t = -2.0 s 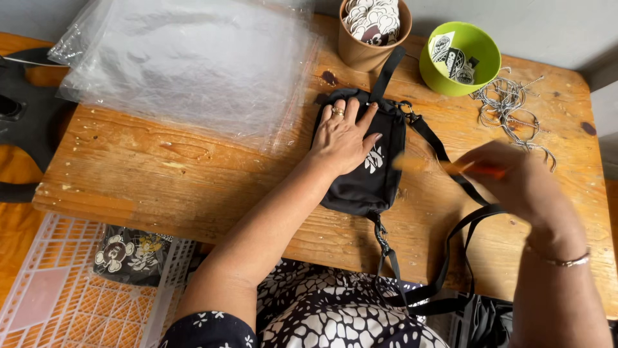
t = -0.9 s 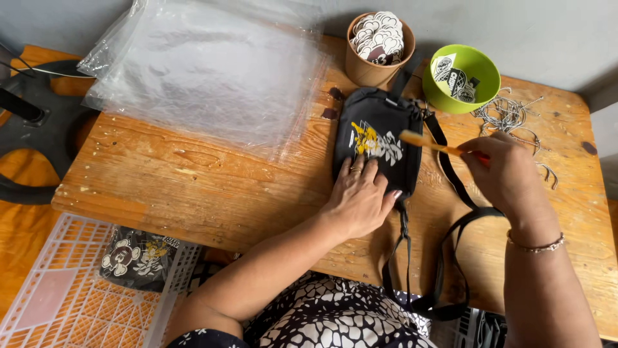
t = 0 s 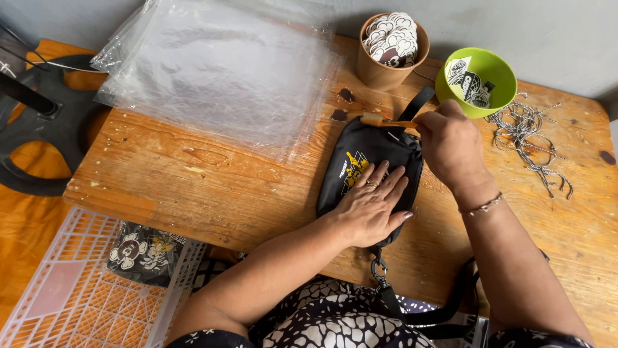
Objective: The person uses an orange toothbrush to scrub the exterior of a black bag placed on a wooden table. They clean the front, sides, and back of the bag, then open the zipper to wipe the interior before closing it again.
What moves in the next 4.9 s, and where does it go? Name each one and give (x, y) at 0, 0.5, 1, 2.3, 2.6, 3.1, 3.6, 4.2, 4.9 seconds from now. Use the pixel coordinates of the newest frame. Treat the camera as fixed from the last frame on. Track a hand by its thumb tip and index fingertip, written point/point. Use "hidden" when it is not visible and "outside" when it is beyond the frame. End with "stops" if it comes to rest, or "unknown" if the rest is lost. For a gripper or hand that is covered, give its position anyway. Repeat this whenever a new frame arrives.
orange toothbrush: (406, 125) (385, 153) (379, 147) (429, 180) (436, 186) (491, 158) (433, 175) (401, 127) (379, 143)
left hand: (412, 214)/(404, 181) (413, 209)/(399, 178) (412, 211)/(398, 174) (413, 196)/(376, 149) (411, 192)/(379, 155) (411, 191)/(379, 155) (411, 192)/(376, 153) (413, 192)/(379, 160) (414, 195)/(380, 160)
right hand: (422, 127)/(416, 123) (404, 149)/(394, 146) (395, 144)/(388, 145) (443, 188)/(442, 193) (454, 190)/(449, 190) (509, 166)/(511, 166) (453, 182)/(443, 177) (419, 128)/(414, 128) (397, 140)/(393, 143)

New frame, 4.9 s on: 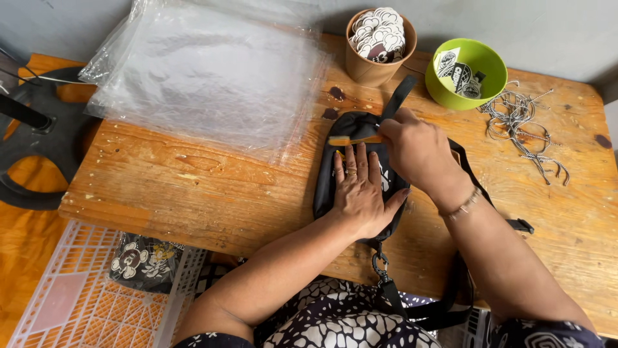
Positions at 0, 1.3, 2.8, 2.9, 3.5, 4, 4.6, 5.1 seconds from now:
orange toothbrush: (371, 140) (442, 180) (418, 197) (407, 192) (438, 144) (464, 188) (442, 201) (471, 187)
left hand: (408, 190)/(373, 157) (385, 155)/(365, 159) (387, 150)/(378, 129) (390, 150)/(376, 133) (390, 148)/(371, 119) (388, 147)/(375, 129) (392, 153)/(378, 130) (393, 158)/(378, 129)
right hand: (388, 136)/(385, 139) (460, 183)/(457, 179) (434, 197)/(428, 197) (429, 193)/(417, 186) (450, 152)/(453, 149) (481, 195)/(481, 193) (455, 200)/(458, 203) (495, 191)/(489, 190)

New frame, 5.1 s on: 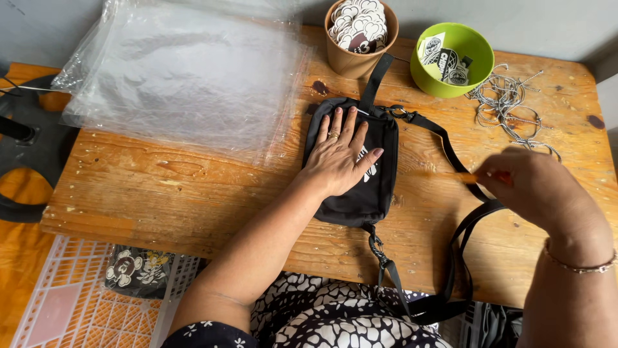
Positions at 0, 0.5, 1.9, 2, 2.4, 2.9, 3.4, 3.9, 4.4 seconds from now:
black crossbody bag with strap: (351, 162) (351, 162) (350, 164) (351, 166) (372, 172) (437, 152) (388, 148) (386, 159) (384, 155)
orange toothbrush: (462, 177) (415, 173) (400, 126) (394, 114) (411, 96) (417, 131) (437, 135) (437, 139) (406, 136)
left hand: (380, 152)/(364, 122) (371, 139)/(366, 123) (376, 142)/(363, 127) (376, 145)/(366, 130) (370, 134)/(368, 124) (327, 100)/(381, 141) (351, 140)/(329, 105) (363, 161)/(345, 155) (383, 176)/(341, 112)
right hand: (485, 180)/(480, 180) (431, 173)/(422, 170) (397, 149)/(410, 118) (388, 136)/(403, 102) (408, 133)/(422, 123) (470, 136)/(473, 148) (437, 153)/(451, 138) (434, 155)/(450, 134) (416, 145)/(413, 134)

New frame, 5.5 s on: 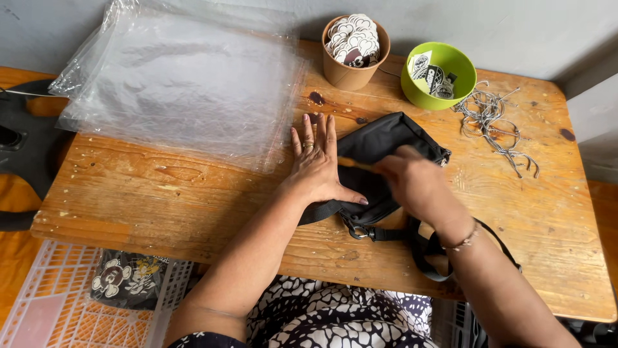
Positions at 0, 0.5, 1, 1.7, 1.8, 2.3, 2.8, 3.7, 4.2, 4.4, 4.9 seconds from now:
black crossbody bag with strap: (377, 168) (376, 168) (372, 171) (372, 172) (372, 171) (383, 164) (365, 158) (366, 153) (365, 156) (365, 155) (349, 156)
orange toothbrush: (373, 169) (367, 154) (393, 135) (432, 150) (429, 148) (433, 165) (482, 153) (416, 180) (431, 163) (374, 197) (442, 152)
left hand: (366, 205)/(330, 116) (364, 206)/(326, 117) (365, 206)/(327, 122) (333, 171)/(317, 155) (329, 164)/(317, 154) (361, 155)/(352, 141) (370, 209)/(360, 165) (376, 215)/(351, 140) (377, 175)/(351, 141) (377, 174)/(348, 142) (356, 167)/(329, 174)
right hand: (383, 174)/(375, 169) (376, 159)/(372, 155) (405, 146)/(400, 143) (428, 163)/(443, 149) (426, 161)/(439, 148) (427, 184)/(456, 152) (477, 186)/(493, 160) (422, 192)/(424, 184) (438, 179)/(439, 168) (384, 214)/(373, 199) (455, 176)/(449, 160)

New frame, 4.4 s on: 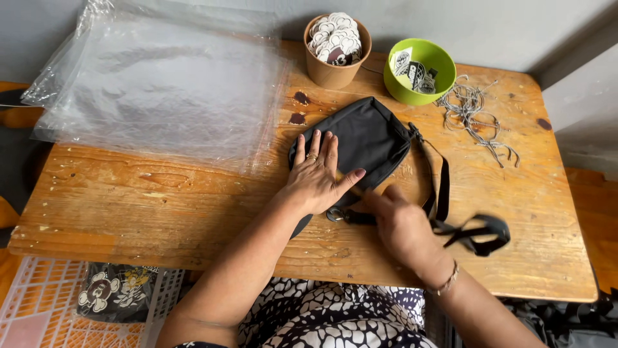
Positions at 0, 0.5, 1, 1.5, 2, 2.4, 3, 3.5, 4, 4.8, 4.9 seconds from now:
black crossbody bag with strap: (351, 152) (336, 154) (337, 158) (341, 162) (342, 165) (344, 167) (344, 166) (344, 165) (345, 165) (340, 163) (339, 163)
orange toothbrush: (363, 193) (426, 146) (388, 168) (393, 155) (369, 165) (376, 151) (365, 141) (354, 130) (357, 137) stops
left hand: (364, 171)/(335, 140) (343, 164)/(317, 173) (332, 161)/(318, 134) (334, 167)/(327, 134) (353, 191)/(319, 118) (354, 193)/(322, 119) (359, 190)/(328, 137) (357, 191)/(329, 139) (360, 190)/(328, 138) (324, 128)/(307, 114) (323, 120)/(309, 115)
right hand: (374, 209)/(362, 195) (440, 169)/(434, 154) (406, 183)/(398, 175) (408, 165)/(406, 157) (380, 174)/(386, 172) (388, 163)/(395, 164) (383, 155)/(386, 151) (367, 133)/(370, 133) (370, 144)/(374, 143) (374, 150)/(375, 150) (374, 150)/(375, 150)

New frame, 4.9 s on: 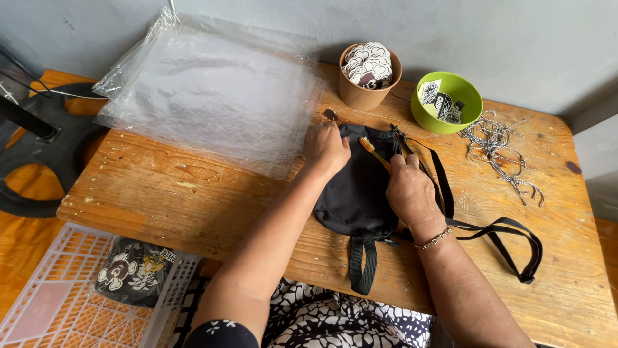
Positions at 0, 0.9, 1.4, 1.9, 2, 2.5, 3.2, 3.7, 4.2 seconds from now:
orange toothbrush: (382, 159) (381, 160) (375, 155) (375, 157) (376, 154) (400, 148) (370, 155) (394, 151) (445, 166)
left hand: (347, 138)/(335, 132) (339, 132)/(333, 132) (344, 138)/(339, 137) (343, 151)/(341, 128) (343, 150)/(342, 130) (348, 150)/(343, 135) (342, 143)/(343, 130) (378, 161)/(366, 129) (384, 177)/(364, 137)
right hand: (394, 172)/(394, 172) (397, 174)/(396, 174) (386, 164)/(391, 166) (389, 164)/(392, 163) (390, 160)/(393, 161) (409, 155)/(413, 156) (382, 167)/(382, 162) (407, 170)/(402, 157) (473, 183)/(459, 173)

